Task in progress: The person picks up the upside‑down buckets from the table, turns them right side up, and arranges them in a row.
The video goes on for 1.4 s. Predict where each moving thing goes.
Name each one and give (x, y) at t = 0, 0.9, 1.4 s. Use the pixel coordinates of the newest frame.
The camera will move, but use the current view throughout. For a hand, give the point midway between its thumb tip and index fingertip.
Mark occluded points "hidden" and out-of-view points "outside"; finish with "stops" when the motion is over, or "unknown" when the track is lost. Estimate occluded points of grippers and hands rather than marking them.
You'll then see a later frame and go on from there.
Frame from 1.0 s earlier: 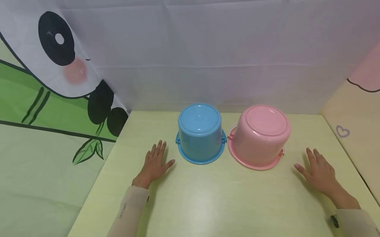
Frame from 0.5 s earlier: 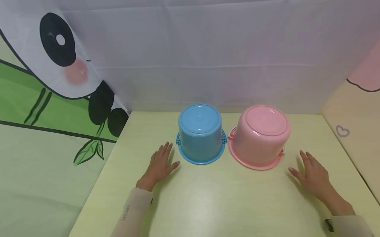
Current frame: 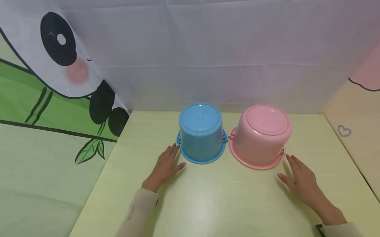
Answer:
left hand: (176, 154) (180, 161) (180, 161)
right hand: (276, 164) (225, 174) (212, 164)

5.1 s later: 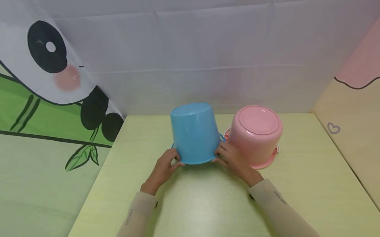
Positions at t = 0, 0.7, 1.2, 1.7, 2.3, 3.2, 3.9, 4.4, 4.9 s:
blue plastic bucket: (195, 134) (198, 129) (195, 127) (195, 125) (194, 125) (194, 127) (193, 131) (193, 135) (195, 135)
left hand: (176, 164) (176, 157) (173, 154) (173, 152) (172, 150) (170, 146) (169, 142) stops
right hand: (209, 159) (211, 152) (208, 149) (208, 148) (207, 146) (206, 143) (205, 139) (204, 139) (208, 139)

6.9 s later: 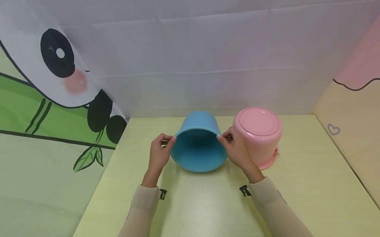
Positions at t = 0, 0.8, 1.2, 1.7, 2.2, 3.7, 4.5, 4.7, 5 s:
left hand: (170, 138) (172, 140) (172, 140) (168, 141) (167, 139) (163, 137) (164, 136) (163, 135) (163, 132)
right hand: (214, 137) (219, 135) (219, 135) (217, 135) (217, 133) (214, 130) (215, 127) (214, 126) (214, 123)

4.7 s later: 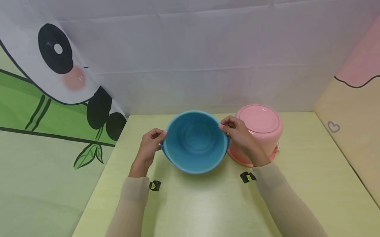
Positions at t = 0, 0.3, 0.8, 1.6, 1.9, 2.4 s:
blue plastic bucket: (195, 142) (195, 140) (194, 136) (193, 130) stops
left hand: (163, 133) (163, 131) (162, 126) (161, 121) (161, 120) (162, 118)
right hand: (215, 125) (214, 122) (212, 118) (209, 112) (209, 110) (209, 108)

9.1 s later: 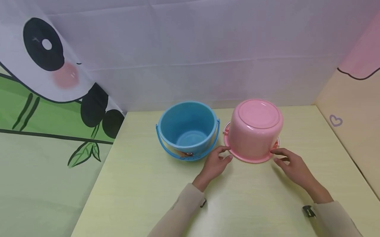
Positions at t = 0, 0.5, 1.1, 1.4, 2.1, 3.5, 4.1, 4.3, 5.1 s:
pink plastic bucket: (254, 131) (254, 131) (254, 131) (254, 126) (252, 134) (249, 136) (245, 134) (244, 133) (249, 132)
left hand: (226, 152) (232, 149) (234, 152) (233, 154) (230, 162) (229, 164) (228, 165) (229, 165) (230, 162)
right hand: (266, 155) (265, 152) (260, 157) (259, 157) (257, 164) (256, 169) (257, 167) (259, 166) (263, 164)

